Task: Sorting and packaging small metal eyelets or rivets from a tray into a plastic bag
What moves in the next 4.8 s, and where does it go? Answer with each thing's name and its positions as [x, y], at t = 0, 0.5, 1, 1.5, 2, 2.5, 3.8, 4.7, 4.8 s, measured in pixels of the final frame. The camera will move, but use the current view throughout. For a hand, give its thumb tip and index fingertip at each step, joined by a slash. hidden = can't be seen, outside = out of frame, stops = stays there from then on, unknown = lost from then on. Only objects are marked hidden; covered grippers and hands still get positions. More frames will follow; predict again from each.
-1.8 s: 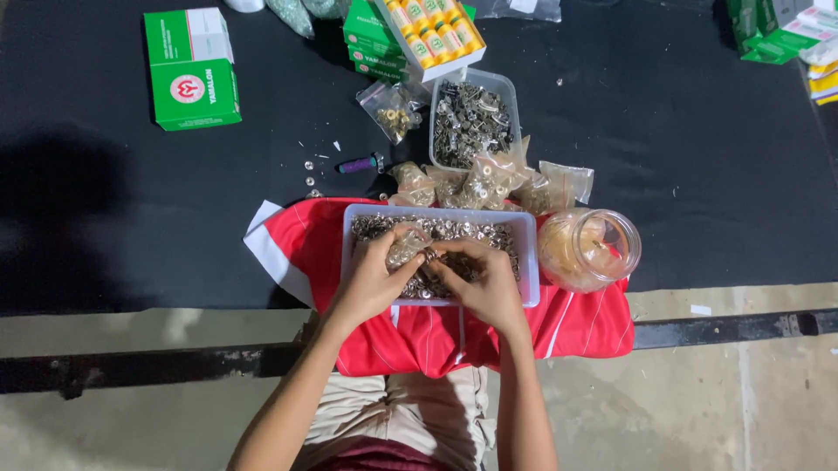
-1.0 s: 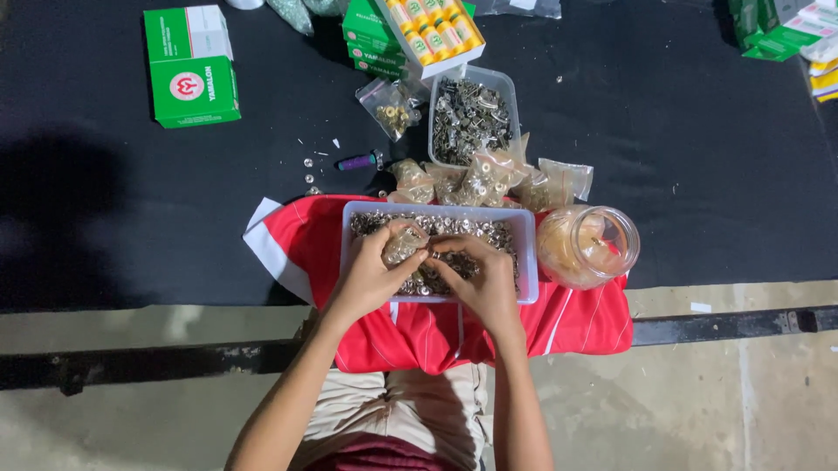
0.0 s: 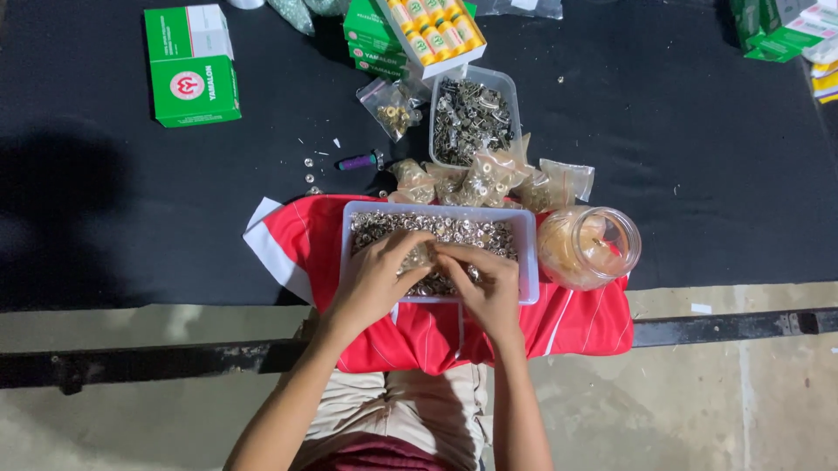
small clear plastic bag of metal eyelets: [414, 256] [392, 233] [407, 203] [390, 208] [383, 211] [399, 223] [399, 224] [412, 235] [413, 237]
left hand: [428, 270]/[435, 241] [401, 232]/[399, 202] [418, 225]/[421, 195] [410, 215]/[411, 211] [410, 217]/[410, 204] [417, 222]/[427, 219] [417, 221]/[427, 215] [424, 248]/[435, 221] [427, 254]/[434, 224]
right hand: [438, 257]/[433, 249] [426, 259]/[434, 234] [430, 252]/[427, 234] [445, 242]/[435, 228] [414, 263]/[397, 254] [467, 264]/[447, 258] [429, 258]/[419, 249] [447, 231]/[449, 219] [445, 231]/[446, 219]

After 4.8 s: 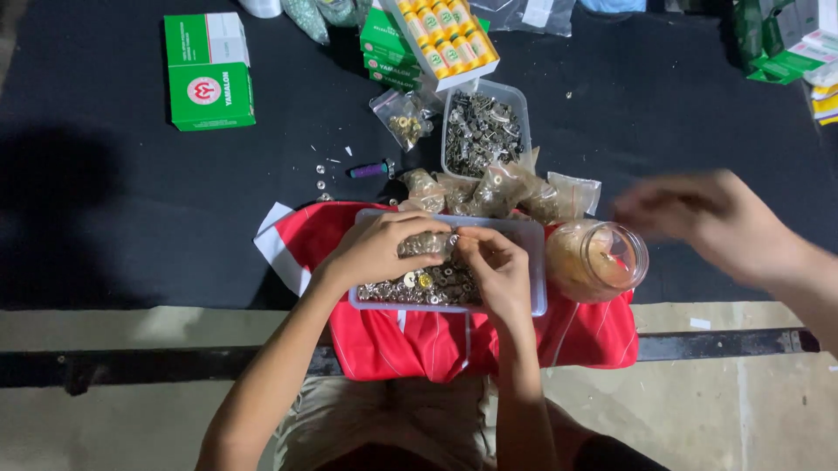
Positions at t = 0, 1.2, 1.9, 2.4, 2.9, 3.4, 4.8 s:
small clear plastic bag of metal eyelets: [427, 245] [427, 241] [426, 243] [417, 241] [417, 242] [412, 227] [411, 213]
left hand: [441, 262]/[448, 232] [439, 257]/[444, 228] [433, 258]/[439, 228] [438, 259]/[443, 230] [435, 257]/[442, 231] [436, 234]/[439, 214] [425, 226]/[426, 206]
right hand: [458, 240]/[459, 228] [470, 241]/[456, 224] [470, 241]/[471, 227] [440, 248]/[442, 236] [443, 248]/[444, 239] [453, 242]/[456, 233] [423, 258]/[426, 241]

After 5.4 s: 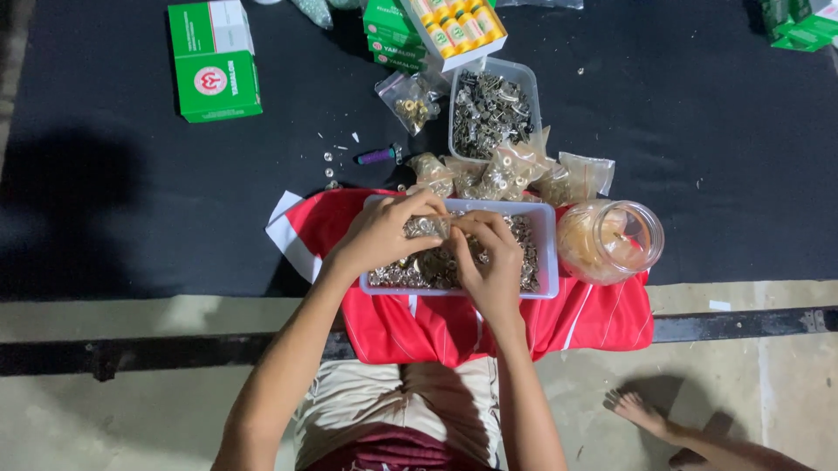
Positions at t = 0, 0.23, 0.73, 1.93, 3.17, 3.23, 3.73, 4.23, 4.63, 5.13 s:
small clear plastic bag of metal eyelets: [426, 226] [420, 204] [417, 195] [418, 195] [431, 219] [428, 220] [432, 220] [429, 216] [425, 213] [416, 212]
left hand: [444, 246]/[444, 213] [433, 214]/[434, 191] [432, 205]/[432, 175] [434, 203]/[434, 178] [447, 235]/[444, 201] [448, 237]/[446, 202] [443, 239]/[447, 205] [442, 237]/[438, 202] [443, 228]/[440, 203] [438, 222]/[434, 203]
right hand: [456, 230]/[451, 224] [476, 227]/[474, 216] [450, 235]/[450, 226] [429, 237]/[424, 225] [466, 213]/[462, 209] [457, 214]/[456, 210] [472, 222]/[464, 197] [462, 229]/[453, 186] [457, 227]/[457, 215] [448, 240]/[452, 218]

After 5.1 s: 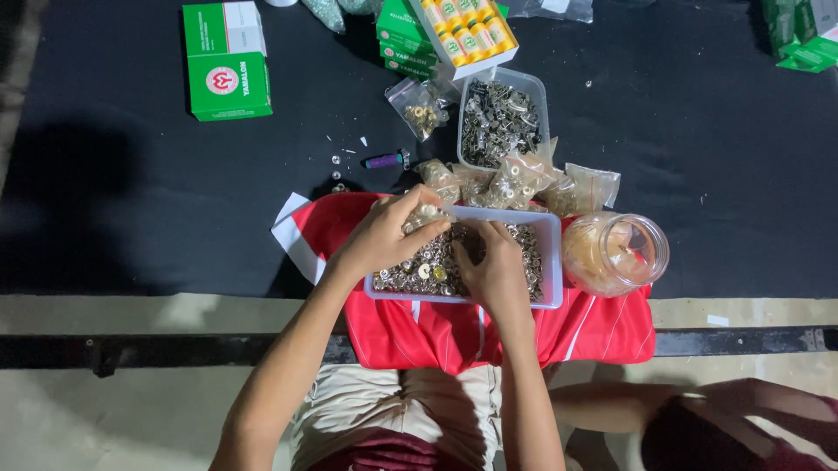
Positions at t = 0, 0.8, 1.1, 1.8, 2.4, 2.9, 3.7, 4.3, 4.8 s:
left hand: [446, 228]/[442, 209] [444, 227]/[449, 203] [431, 217]/[448, 204] [451, 240]/[453, 204] [439, 218]/[449, 203] [441, 222]/[447, 205] [447, 229]/[448, 204] [451, 231]/[453, 204] [442, 226]/[451, 210]
right hand: [454, 245]/[459, 224] [464, 239]/[464, 232] [466, 244]/[465, 232] [463, 251]/[462, 226] [439, 259]/[452, 237] [466, 240]/[466, 224] [454, 261]/[453, 253] [459, 256]/[449, 244] [439, 256]/[451, 233]

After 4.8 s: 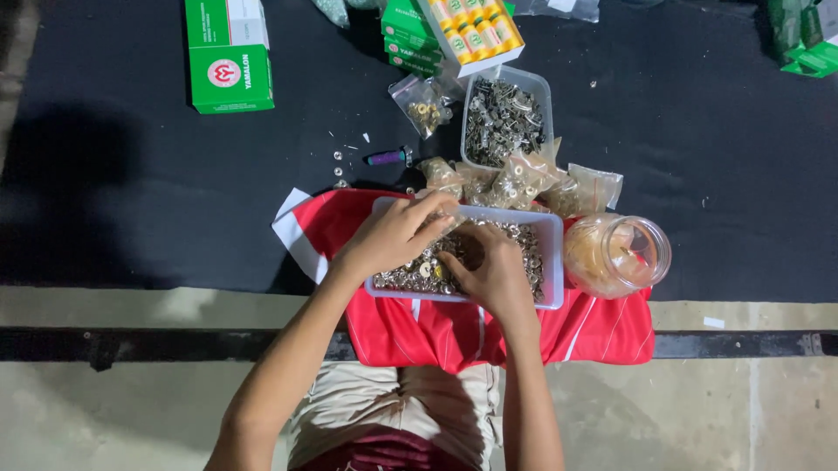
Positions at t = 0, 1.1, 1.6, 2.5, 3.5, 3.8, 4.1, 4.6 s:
small clear plastic bag of metal eyelets: [440, 217] [438, 227] [437, 234] [434, 234] [440, 241] stops
left hand: [446, 224]/[455, 208] [453, 227]/[464, 212] [457, 256]/[457, 228] [450, 251]/[458, 226] [454, 269]/[461, 232] stops
right hand: [441, 254]/[454, 232] [461, 253]/[459, 235] [462, 254]/[460, 236] [463, 253]/[461, 234] [463, 252]/[465, 242] [467, 249]/[465, 236] [478, 250]/[466, 234] [470, 250]/[474, 244]

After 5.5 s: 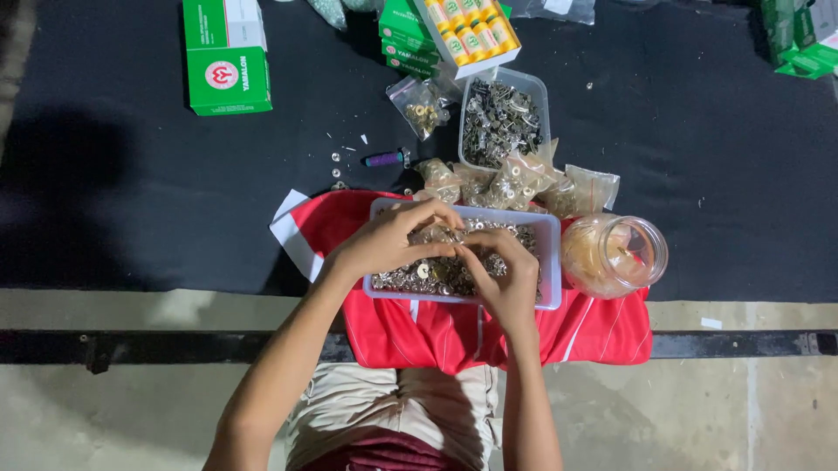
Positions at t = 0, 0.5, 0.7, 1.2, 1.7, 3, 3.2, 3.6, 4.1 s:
small clear plastic bag of metal eyelets: [439, 235] [454, 238] [456, 234] [456, 238] [457, 241] [460, 240] [526, 209] [558, 192] [535, 194]
left hand: [464, 253]/[459, 228] [459, 252]/[463, 225] [459, 254]/[465, 228] [457, 245]/[463, 233] [454, 243]/[459, 243] stops
right hand: [455, 247]/[460, 241] [469, 240]/[471, 239] [470, 242]/[470, 240] [464, 242]/[463, 241] [460, 246]/[462, 245] [478, 236]/[476, 236] [557, 209]/[554, 211] [574, 192]/[582, 201] [536, 201]/[540, 212]

